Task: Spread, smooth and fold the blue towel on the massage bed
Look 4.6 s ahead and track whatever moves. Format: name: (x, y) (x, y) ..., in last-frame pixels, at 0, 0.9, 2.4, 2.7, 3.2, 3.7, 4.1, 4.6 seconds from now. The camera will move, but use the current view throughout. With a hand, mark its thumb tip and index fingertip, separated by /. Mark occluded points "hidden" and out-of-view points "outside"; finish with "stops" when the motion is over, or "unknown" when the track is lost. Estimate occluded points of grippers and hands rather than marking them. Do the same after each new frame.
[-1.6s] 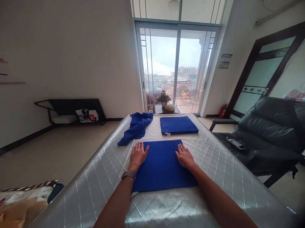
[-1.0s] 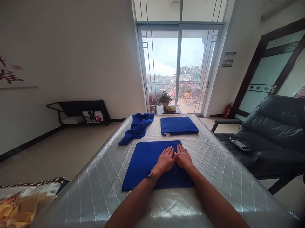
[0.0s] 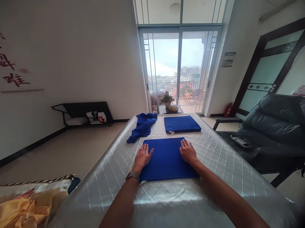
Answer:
left hand: (153, 149)/(147, 145) (183, 156)/(179, 148) (158, 160)/(153, 151) (186, 166)/(182, 156) (167, 173)/(164, 161) (154, 178)/(149, 164) unknown
right hand: (180, 148)/(182, 141) (181, 155)/(183, 148) (183, 166)/(185, 157) (185, 167)/(185, 157) (183, 166)/(185, 157) (183, 166)/(185, 157) (183, 166)/(185, 157) (181, 156)/(183, 149)

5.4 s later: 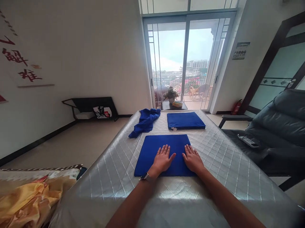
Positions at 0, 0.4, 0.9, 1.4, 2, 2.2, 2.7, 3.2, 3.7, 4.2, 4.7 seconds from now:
left hand: (174, 155)/(169, 147) (152, 154)/(145, 148) unknown
right hand: (183, 154)/(185, 146) (183, 154)/(185, 146) (180, 144)/(182, 139) (181, 144)/(184, 139) (182, 145)/(184, 139) (182, 144)/(184, 139) (181, 144)/(184, 139) (179, 140)/(182, 135) stops

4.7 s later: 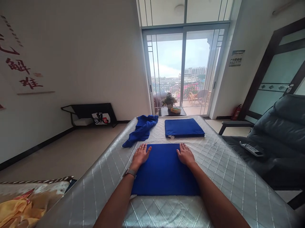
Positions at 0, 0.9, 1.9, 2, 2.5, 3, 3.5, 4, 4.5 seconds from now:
left hand: (151, 149)/(146, 144) (145, 148)/(139, 144) (164, 150)/(160, 145) (157, 149)/(152, 145) (152, 150)/(146, 145) (152, 149)/(146, 145) (151, 149)/(145, 144) (186, 157)/(182, 150) (152, 156)/(146, 150)
right hand: (177, 150)/(180, 144) (177, 150)/(181, 144) (178, 150)/(180, 144) (178, 150)/(180, 144) (178, 150)/(181, 144) (178, 150)/(180, 144) (178, 155)/(181, 148) (180, 158)/(180, 149) (178, 155)/(181, 148)

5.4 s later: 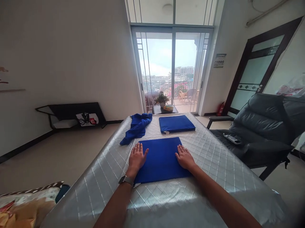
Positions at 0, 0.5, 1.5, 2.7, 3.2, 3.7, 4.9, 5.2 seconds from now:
left hand: (149, 150)/(142, 144) (179, 155)/(175, 148) (148, 161)/(140, 154) (146, 177)/(139, 165) (165, 172)/(158, 162) (166, 173)/(160, 162) (145, 177)/(139, 165) (162, 165)/(154, 157)
right hand: (176, 154)/(178, 147) (176, 155)/(177, 147) (177, 163)/(179, 155) (178, 164)/(179, 155) (179, 172)/(181, 161) (180, 172)/(180, 162) (177, 157)/(179, 150) (177, 157)/(179, 150)

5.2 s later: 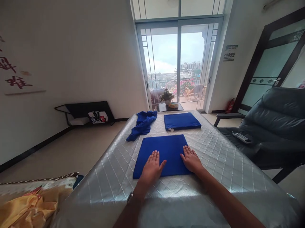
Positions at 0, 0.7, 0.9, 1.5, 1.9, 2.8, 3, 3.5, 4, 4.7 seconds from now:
left hand: (165, 161)/(158, 153) (158, 155)/(152, 148) (150, 157)/(144, 150) (151, 157)/(144, 150) (151, 157)/(142, 150) (165, 146)/(159, 141) (154, 146)/(148, 142) (154, 146)/(147, 142) (152, 146)/(146, 142) (178, 139)/(174, 136)
right hand: (181, 154)/(184, 147) (181, 154)/(184, 147) (182, 154)/(184, 147) (178, 144)/(180, 139) (178, 144)/(181, 139) (178, 144)/(181, 139) (179, 144)/(181, 139) (177, 140)/(179, 135) stops

